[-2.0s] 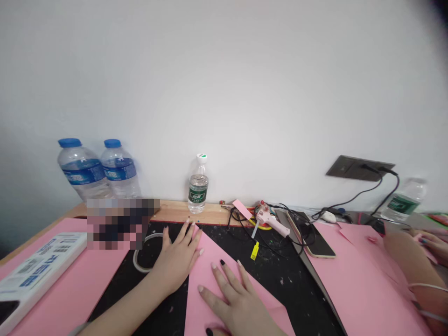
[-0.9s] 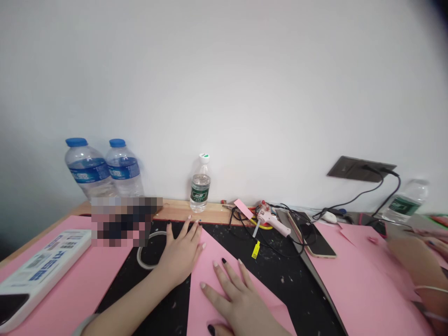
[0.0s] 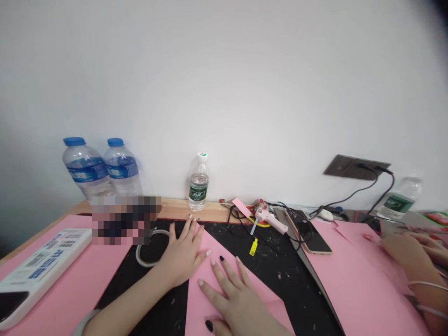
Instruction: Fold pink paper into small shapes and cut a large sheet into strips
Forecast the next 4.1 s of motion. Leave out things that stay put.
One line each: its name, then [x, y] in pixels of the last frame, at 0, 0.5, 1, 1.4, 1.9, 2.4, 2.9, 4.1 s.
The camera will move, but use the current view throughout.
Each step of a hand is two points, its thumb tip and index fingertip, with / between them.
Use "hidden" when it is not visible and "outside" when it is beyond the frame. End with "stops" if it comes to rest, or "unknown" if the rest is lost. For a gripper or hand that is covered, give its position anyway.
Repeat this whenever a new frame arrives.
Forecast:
left hand: [205, 248]/[204, 227] [209, 253]/[207, 229] [206, 252]/[211, 233] [207, 253]/[212, 233] [218, 268]/[232, 251] [202, 242]/[211, 229] [197, 236]/[200, 215] [185, 218]/[189, 220]

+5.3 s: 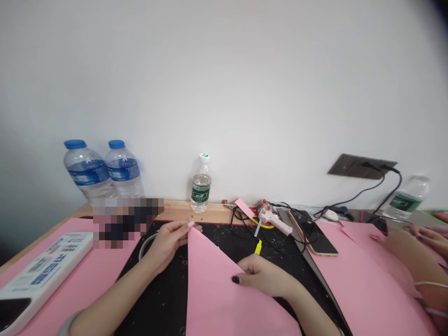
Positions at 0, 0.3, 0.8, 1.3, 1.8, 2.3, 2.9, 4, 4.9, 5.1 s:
pink paper sheet with folded corner: [223, 295] [223, 295] [223, 294] [222, 295] [222, 295] [222, 290] [215, 290] [208, 288] [209, 292] [208, 292]
left hand: [193, 222]/[197, 224] [192, 222]/[198, 224] [193, 223]/[198, 225] [193, 222]/[191, 234] [195, 223]/[193, 230] [202, 230]/[204, 217] [204, 234]/[202, 215] [197, 229]/[197, 222] [193, 251]/[206, 232] [195, 248]/[205, 234]
right hand: [234, 279]/[250, 286] [235, 278]/[248, 288] [235, 278]/[249, 287] [236, 278]/[251, 283] [233, 275]/[247, 279] [233, 266]/[245, 274] [229, 267]/[239, 274] [219, 320]/[216, 249] [217, 305]/[211, 263] unknown

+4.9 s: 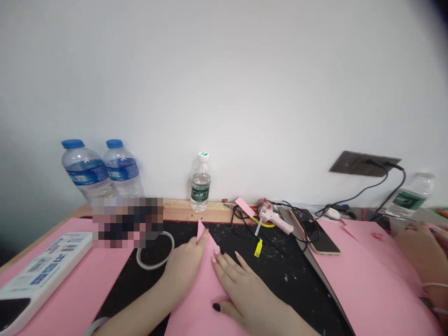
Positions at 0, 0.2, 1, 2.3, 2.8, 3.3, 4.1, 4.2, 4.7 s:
pink paper sheet with folded corner: [209, 291] [208, 292] [207, 294] [209, 299] [212, 298] [211, 299] [211, 295] [211, 296] [222, 290]
left hand: [192, 251]/[206, 231] [195, 248]/[204, 233] [204, 241]/[206, 225] [201, 240]/[207, 227] [201, 241]/[207, 227] [204, 243]/[209, 228] [210, 243]/[213, 227] [210, 243]/[211, 226] [206, 239]/[208, 216]

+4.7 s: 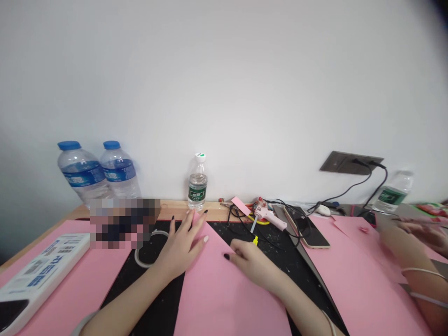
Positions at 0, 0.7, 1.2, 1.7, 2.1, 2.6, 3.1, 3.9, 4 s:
pink paper sheet with folded corner: [221, 284] [220, 262] [221, 270] [218, 252] [213, 242] [219, 252] [224, 269] [227, 245] [251, 211]
left hand: [204, 237]/[206, 214] [195, 243]/[200, 231] [197, 268]/[199, 240] [193, 260]/[194, 238] [190, 256]/[188, 238] [189, 258]/[186, 258] [183, 259]/[193, 240] [186, 254]/[190, 240] [175, 237]/[181, 222]
right hand: [229, 253]/[237, 262] [254, 238]/[250, 225] [256, 247]/[253, 241] [257, 256]/[252, 244] [256, 251]/[251, 241] [260, 248]/[259, 245] [268, 240]/[270, 239] [265, 244]/[258, 249] [280, 231]/[276, 238]

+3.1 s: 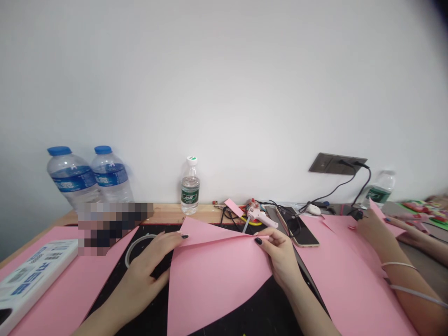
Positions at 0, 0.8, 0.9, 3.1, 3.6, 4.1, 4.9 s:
pink paper sheet with folded corner: [212, 268] [216, 244] [239, 211] [203, 277] [205, 289] [204, 286] [201, 287]
left hand: [172, 260]/[182, 241] [175, 255]/[179, 241] [164, 239]/[171, 223] [182, 259]/[185, 262] [174, 262]/[178, 264] [185, 265]/[178, 257] [201, 263]/[198, 266]
right hand: [255, 239]/[257, 238] [252, 243]/[245, 248] [266, 229]/[263, 237] [246, 250]/[240, 255] [249, 252]/[248, 255] [239, 259]/[238, 247] [239, 260]/[236, 259]

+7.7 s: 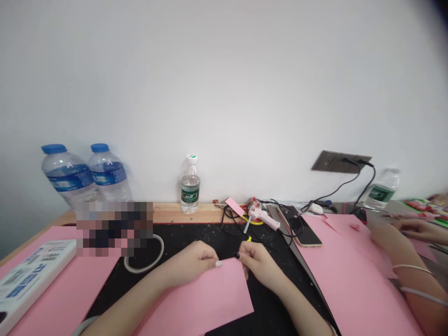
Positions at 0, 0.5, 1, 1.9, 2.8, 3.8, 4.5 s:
pink paper sheet with folded corner: [199, 301] [203, 303] [203, 301] [204, 295] [212, 285] [213, 280] [211, 279]
left hand: [221, 262]/[213, 276] [224, 265]/[217, 278] [222, 266]/[217, 277] [216, 266]/[204, 276] [211, 255]/[199, 265] [203, 243]/[186, 247] [204, 246]/[200, 257]
right hand: [235, 253]/[243, 262] [233, 263]/[237, 270] [231, 265]/[230, 271] [237, 257]/[238, 264] [245, 247]/[248, 255] [248, 243]/[256, 251] [246, 244]/[243, 249]

